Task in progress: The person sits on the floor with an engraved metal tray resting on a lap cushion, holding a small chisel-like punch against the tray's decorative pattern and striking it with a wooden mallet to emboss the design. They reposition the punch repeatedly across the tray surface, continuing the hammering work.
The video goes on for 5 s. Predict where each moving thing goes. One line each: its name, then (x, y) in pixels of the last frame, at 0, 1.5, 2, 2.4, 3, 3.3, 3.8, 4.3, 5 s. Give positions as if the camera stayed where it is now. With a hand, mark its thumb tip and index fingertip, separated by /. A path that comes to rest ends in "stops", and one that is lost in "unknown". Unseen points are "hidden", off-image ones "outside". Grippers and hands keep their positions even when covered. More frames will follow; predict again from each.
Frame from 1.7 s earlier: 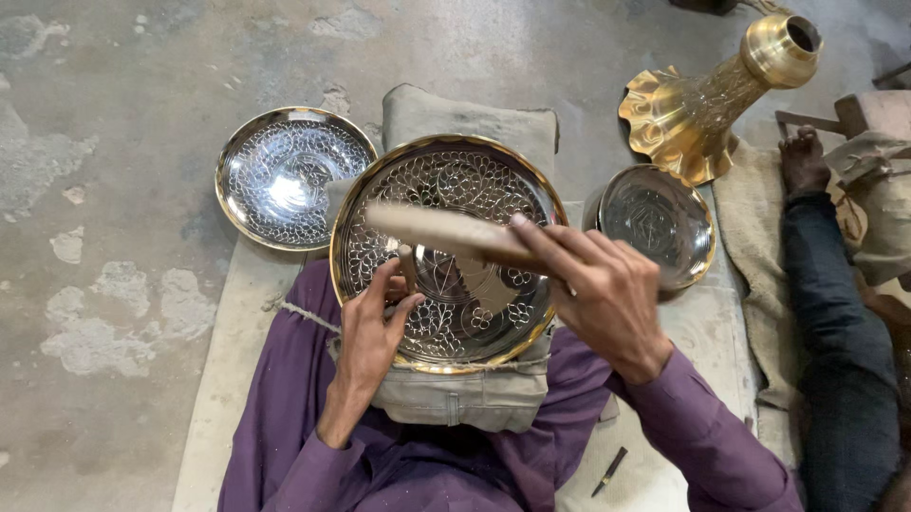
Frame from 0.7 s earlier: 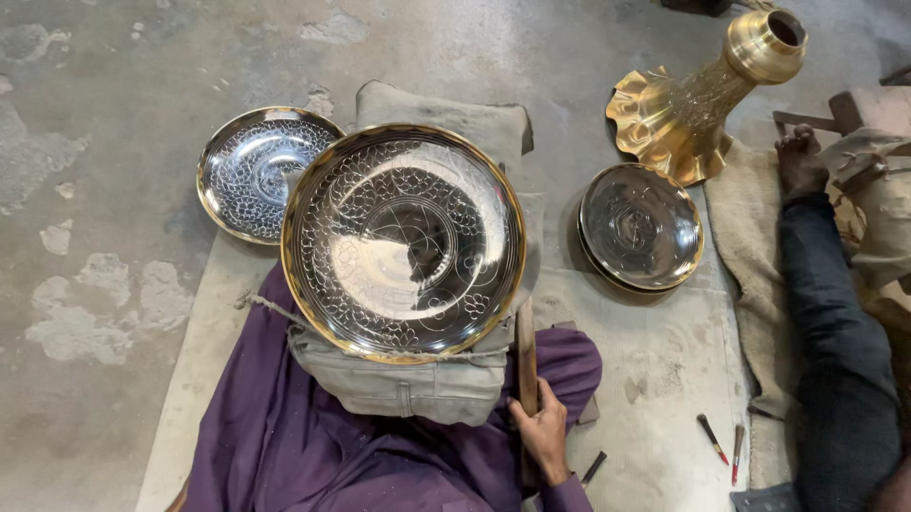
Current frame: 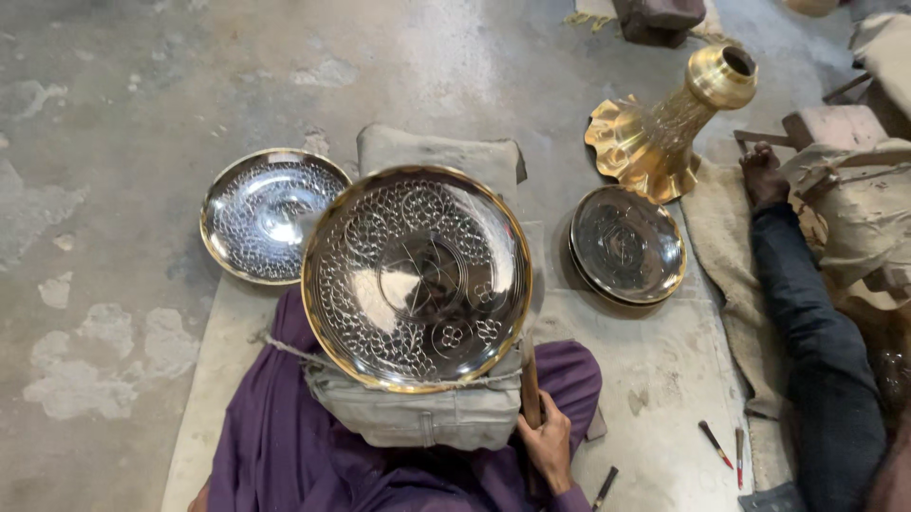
wooden mallet stick: (531, 405) (572, 445) (587, 386) (562, 344) (558, 309) (560, 301) (572, 303) (534, 323) (540, 348)
small chisel punch: hidden (262, 281) (417, 285) (452, 285) (468, 300) (472, 302) (477, 305) (474, 310) (468, 304)
left hand: (256, 441)/(247, 443) (279, 282)/(286, 267) (425, 313)/(434, 271) (448, 314)/(460, 265) (446, 323)/(473, 286) (447, 323)/(478, 288) (448, 327)/(480, 290) (447, 330)/(479, 294) (441, 327)/(469, 291)
right hand: (512, 404)/(527, 377) (517, 422)/(529, 425) (530, 422)/(544, 422) (525, 418)/(541, 411) (546, 372)/(567, 340) (565, 366)/(581, 310) (565, 367)/(586, 308) (565, 376)/(579, 319) (551, 414)/(567, 359)

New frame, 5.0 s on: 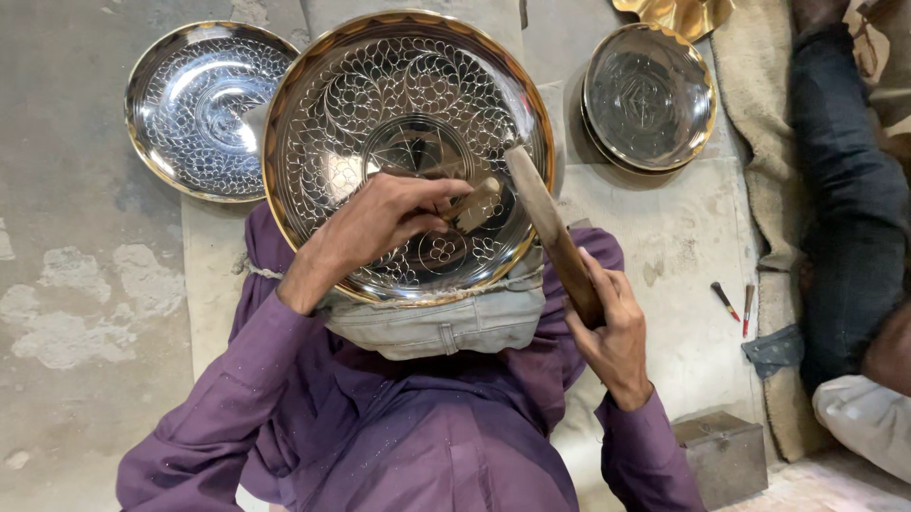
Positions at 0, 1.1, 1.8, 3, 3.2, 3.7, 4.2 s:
wooden mallet stick: (555, 239) (539, 178) (545, 177) (558, 335) (554, 344) (527, 317) (560, 260)
small chisel punch: (473, 201) (454, 191) (457, 198) (482, 259) (481, 265) (478, 254) (474, 221)
left hand: (445, 231)/(472, 186) (435, 224)/(449, 177) (442, 228)/(458, 178) (451, 247)/(492, 245) (452, 245)/(492, 250) (453, 244)/(495, 241) (440, 232)/(476, 203)
right hand: (569, 303)/(585, 248) (581, 224)/(578, 153) (582, 251)/(588, 177) (502, 368)/(542, 346) (499, 369)/(532, 352) (506, 363)/(530, 353) (536, 327)/(566, 297)

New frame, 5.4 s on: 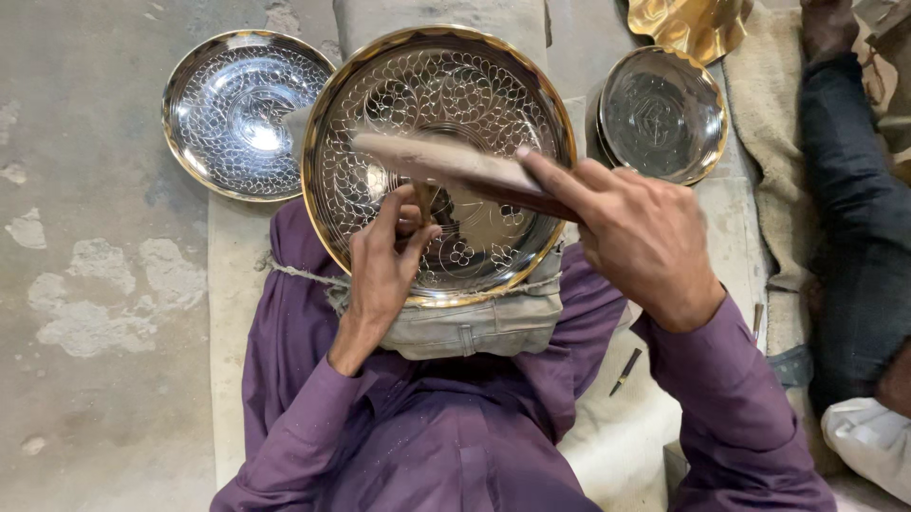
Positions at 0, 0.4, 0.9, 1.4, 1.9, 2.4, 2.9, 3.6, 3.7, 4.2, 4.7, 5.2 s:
wooden mallet stick: (498, 178) (513, 173) (584, 208) (602, 209) (624, 224) (586, 292) (716, 446) (725, 432) (726, 430) (733, 420) (561, 293) (539, 286)
small chisel punch: (423, 203) (443, 199) (482, 206) (488, 213) (490, 221) (494, 232) (481, 210) (454, 197) (452, 190) (473, 215) (487, 245) (486, 249)
left hand: (435, 223)/(426, 188) (452, 229)/(441, 183) (459, 238)/(484, 191) (462, 239)/(492, 193) (457, 246)/(490, 208) (452, 251)/(494, 216) (454, 235)/(481, 195) (435, 234)/(451, 183) (437, 230)/(451, 182) (449, 243)/(476, 201) (452, 255)/(492, 230) (445, 254)/(485, 240)
right hand: (576, 200)/(537, 132) (592, 236)/(572, 164) (585, 287)/(605, 242) (584, 295)/(603, 245) (572, 309)/(595, 266) (551, 332)/(581, 304) (565, 441)/(602, 421) outside (780, 3)/outside (593, 447)/(612, 376) (524, 356)/(571, 312) (532, 356)/(576, 311)

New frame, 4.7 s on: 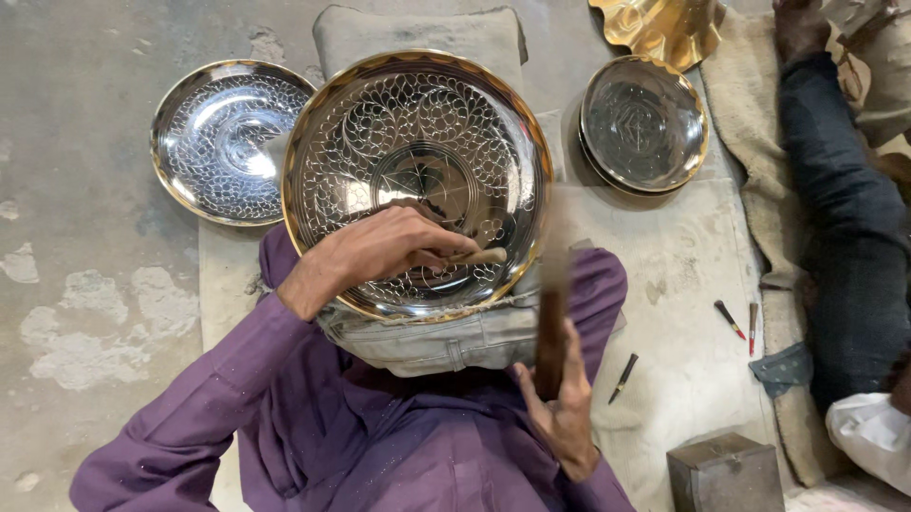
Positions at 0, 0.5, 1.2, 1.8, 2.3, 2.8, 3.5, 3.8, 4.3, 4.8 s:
wooden mallet stick: (552, 302) (531, 295) (560, 192) (512, 210) (458, 194) (522, 174) (551, 212) (575, 179) (546, 203) (560, 199)
small chisel punch: (475, 257) (476, 262) (433, 220) (423, 220) (391, 230) (444, 215) (463, 222) stops
left hand: (441, 269)/(479, 242) (435, 269)/(475, 253) (424, 247)/(433, 206) (420, 247)/(418, 208) (415, 249)/(393, 222) (442, 248)/(445, 202) (441, 253)/(458, 209) stops
right hand: (519, 367)/(563, 320) (528, 366)/(569, 319) (569, 281)/(602, 216) (572, 248)/(547, 179) (543, 213)/(493, 161) (569, 254)/(576, 183) (592, 270)/(599, 209) (582, 264)/(586, 193) (581, 270)/(591, 208) (580, 268)/(591, 213)

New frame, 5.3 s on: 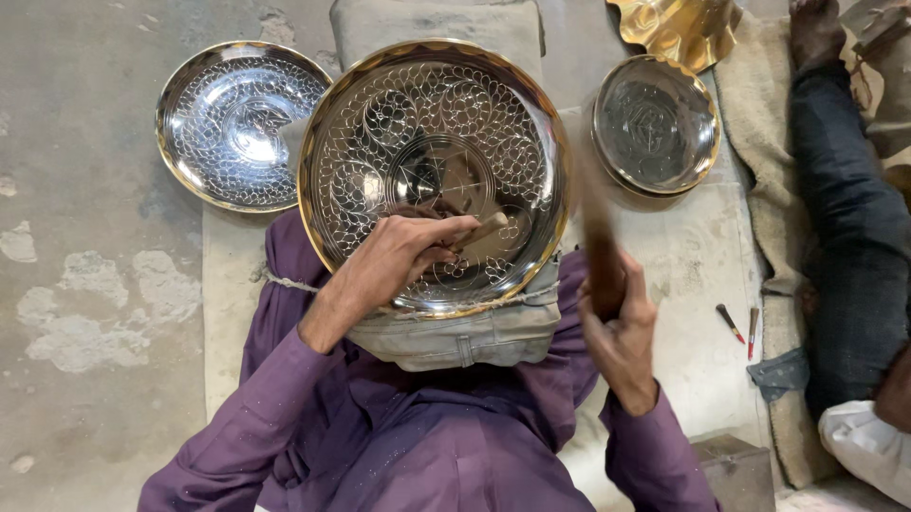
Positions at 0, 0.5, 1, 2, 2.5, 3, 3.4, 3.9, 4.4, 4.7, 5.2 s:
wooden mallet stick: (595, 228) (613, 314) (586, 293) (600, 215) (577, 185) (495, 153) (542, 204) (554, 205) (554, 209) (562, 181) (601, 225)
small chisel punch: (480, 232) (490, 257) (468, 223) (475, 235) (457, 229) (411, 223) (423, 223) (452, 223) (448, 222) (448, 223) (466, 234)
left hand: (450, 261)/(476, 218) (456, 268)/(488, 244) (448, 258)/(469, 214) (442, 261)/(470, 218) (440, 255)/(450, 211) (422, 252)/(408, 211) (433, 250)/(418, 208) (440, 253)/(449, 210) (442, 254)/(447, 213) (441, 256)/(444, 212) (444, 265)/(460, 219)
right hand: (580, 291)/(598, 248) (558, 358)/(577, 326) (563, 356)/(590, 315) (588, 284)/(609, 228) (588, 262)/(583, 194) (570, 206)/(538, 148) (599, 229)/(544, 165) (592, 259)/(599, 194) (596, 242)/(579, 176) (584, 245)/(587, 179) (582, 290)/(600, 234)

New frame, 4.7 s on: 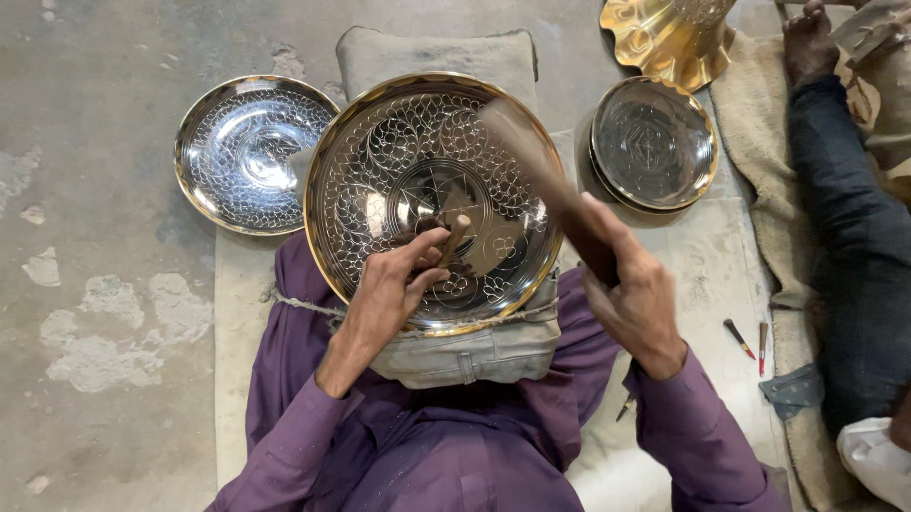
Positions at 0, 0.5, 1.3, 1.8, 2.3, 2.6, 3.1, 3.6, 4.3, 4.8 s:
wooden mallet stick: (559, 199) (601, 242) (555, 353) (597, 333) (553, 245) (562, 169) (477, 170) (545, 219) (557, 214) (559, 202)
small chisel punch: (451, 242) (469, 252) (486, 297) (477, 273) (456, 250) (427, 244) (397, 256) (432, 241) (447, 241) (454, 241)
left hand: (445, 274)/(447, 231) (447, 283)/(462, 238) (453, 295)/(486, 281) (445, 288)/(476, 255) (438, 280)/(449, 237) (427, 274)/(421, 234) (419, 277)/(398, 252) (437, 271)/(433, 233) (441, 274)/(442, 230) (442, 275)/(450, 230)
right hand: (584, 261)/(583, 197) (585, 305)/(600, 250) (528, 400)/(562, 372) (543, 387)/(571, 346) (581, 305)/(577, 246) (579, 246)/(579, 179) (545, 220)/(512, 158) (590, 255)/(553, 189) (586, 261)/(584, 202) (581, 263)/(582, 203)

